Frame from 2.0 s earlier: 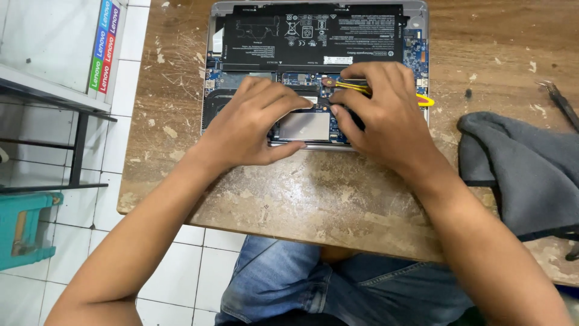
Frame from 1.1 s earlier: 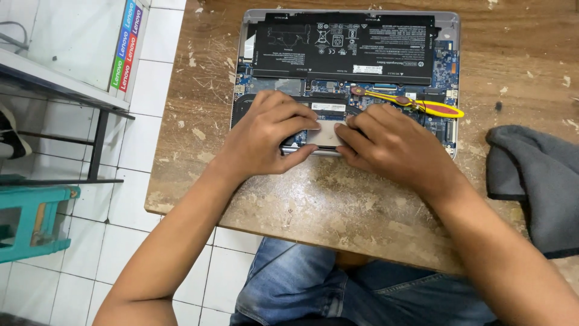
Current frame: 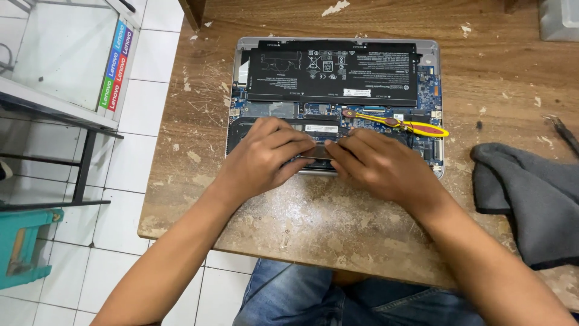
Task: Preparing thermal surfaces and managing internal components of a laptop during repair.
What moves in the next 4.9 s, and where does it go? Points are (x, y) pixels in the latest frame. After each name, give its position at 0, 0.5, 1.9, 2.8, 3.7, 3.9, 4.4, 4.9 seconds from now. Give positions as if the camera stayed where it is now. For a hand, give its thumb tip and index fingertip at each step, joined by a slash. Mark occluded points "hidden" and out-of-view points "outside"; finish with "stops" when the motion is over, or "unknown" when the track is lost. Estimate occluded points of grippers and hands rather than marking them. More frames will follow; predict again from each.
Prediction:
yellow and red toothbrush: (396, 123) (389, 124) (384, 150) (347, 167) (361, 169) (371, 166) (381, 164) (351, 163)
rectangular metal shield plate: (318, 152) (321, 116) (324, 83) stops
left hand: (312, 158)/(313, 146) (302, 117)/(305, 106) (306, 157)/(332, 119) (293, 151)/(330, 120) (302, 168)/(333, 121) (304, 167)/(334, 122) (308, 162)/(335, 122) (307, 152)/(331, 123)
right hand: (334, 162)/(332, 150) (361, 132)/(362, 105) (375, 148)/(378, 148) (333, 166)/(337, 170) (350, 167)/(354, 167) (362, 164)/(370, 166) (371, 164)/(373, 166) (335, 159)/(343, 162)

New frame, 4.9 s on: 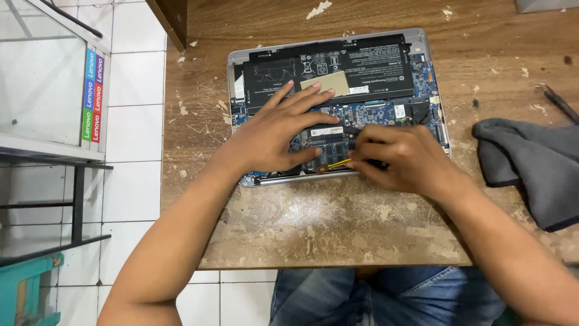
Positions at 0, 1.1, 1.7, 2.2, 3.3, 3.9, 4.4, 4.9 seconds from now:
yellow and red toothbrush: (364, 158) (360, 156) (360, 155) (364, 161) (357, 144) (369, 152) (366, 152) (365, 157)
left hand: (322, 156)/(340, 123) (322, 135)/(342, 121) (321, 133)/(342, 122) (320, 132)/(341, 121) (321, 131)/(341, 122) (319, 131)/(340, 123) (319, 130)/(340, 122) (322, 141)/(341, 122)
right hand: (350, 158)/(359, 159) (344, 156)/(354, 156) (348, 156)/(355, 156) (354, 161)/(359, 161) (341, 146)/(353, 146) (357, 154)/(364, 153) (353, 156)/(363, 158) (356, 158)/(365, 158)

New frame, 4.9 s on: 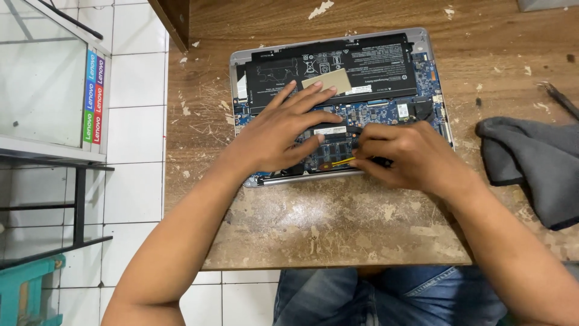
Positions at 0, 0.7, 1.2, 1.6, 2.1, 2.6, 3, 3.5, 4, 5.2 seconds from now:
yellow and red toothbrush: (365, 158) (382, 153) (383, 155) (377, 138) (390, 139) (403, 147) (400, 153) (393, 149) stops
left hand: (322, 141)/(341, 123) (326, 156)/(342, 123) (326, 155)/(342, 123) stops
right hand: (356, 158)/(366, 158) (372, 154)/(382, 154) (372, 156)/(378, 157) (362, 140)/(376, 142) (378, 140)/(392, 142) (391, 152)/(402, 151) (388, 158)/(400, 160) (382, 152)/(397, 156) (380, 154)/(389, 157) (383, 153)/(395, 156)

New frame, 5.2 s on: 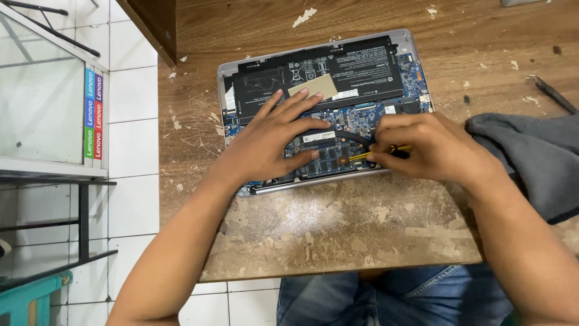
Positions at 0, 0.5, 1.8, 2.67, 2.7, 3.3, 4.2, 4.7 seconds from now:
yellow and red toothbrush: (384, 152) (385, 144) (363, 155) (366, 153) (368, 153) (389, 148) (381, 140) (388, 138)
left hand: (319, 158)/(331, 128) (319, 157)/(331, 129) (317, 154)/(330, 129) (317, 157)/(331, 128) (317, 159)/(332, 128) (313, 172)/(331, 126) (315, 170)/(333, 127) (316, 163)/(332, 127)
right hand: (372, 156)/(384, 158) (372, 148)/(385, 149) (352, 157)/(363, 156) (352, 157)/(363, 155) (355, 156)/(366, 155) (378, 154)/(388, 154) (365, 146)/(372, 144) (372, 142)/(383, 139)

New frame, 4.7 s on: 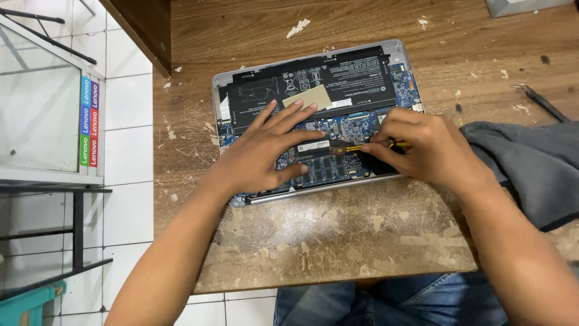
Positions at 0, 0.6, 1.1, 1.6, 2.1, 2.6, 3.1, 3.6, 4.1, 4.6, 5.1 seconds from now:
yellow and red toothbrush: (381, 146) (364, 152) (340, 160) (344, 175) (346, 175) (352, 174) (370, 168) (380, 164) (369, 154) (371, 162) (369, 150)
left hand: (311, 171)/(326, 135) (305, 156)/(325, 136) (310, 156)/(324, 135) (310, 155)/(323, 135) (308, 155)/(322, 136) (310, 164)/(323, 137) (310, 163)/(323, 137) (310, 165)/(324, 137) (310, 165)/(323, 137) (311, 162)/(325, 136) (309, 157)/(322, 140)
right hand: (366, 151)/(377, 147) (347, 156)/(367, 156) (320, 162)/(338, 160) (329, 179)/(351, 180) (330, 178)/(346, 174) (333, 177)/(348, 172) (355, 172)/(366, 166) (369, 170)/(375, 167) (353, 160)/(367, 155) (356, 164)/(374, 162) (357, 154)/(369, 153)

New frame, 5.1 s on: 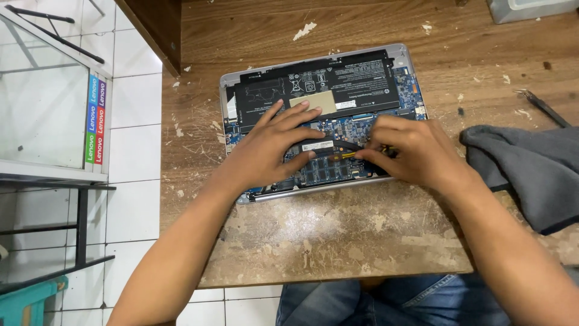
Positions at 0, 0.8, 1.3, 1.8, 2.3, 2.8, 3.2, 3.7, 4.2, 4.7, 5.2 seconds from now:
yellow and red toothbrush: (374, 152) (380, 151) (379, 151) (377, 150) (376, 150) (380, 142) (384, 138) (370, 150) (369, 152) (380, 145) (377, 149)
rectangular metal shield plate: (313, 104) (316, 117) (321, 123) (319, 124) (312, 119) (309, 126) (322, 148) (325, 159) (335, 166) (323, 150) (323, 149)
left hand: (314, 157)/(327, 141) (306, 135)/(308, 111) (309, 134)/(309, 124) (308, 137)/(310, 117) (303, 132)/(312, 106) (304, 124)/(313, 112) (314, 131)/(332, 127) (317, 137)/(342, 140) (341, 164)/(350, 146) (322, 142)/(332, 130) (318, 140)/(333, 133)
right hand: (361, 156)/(374, 155) (365, 151)/(379, 152) (364, 148)/(378, 148) (366, 149)/(375, 148) (364, 150)/(374, 149) (362, 142)/(374, 141) (371, 137)/(379, 139) (354, 157)/(366, 154) (348, 149)/(363, 154) (362, 146)/(378, 150) (361, 147)/(374, 153)

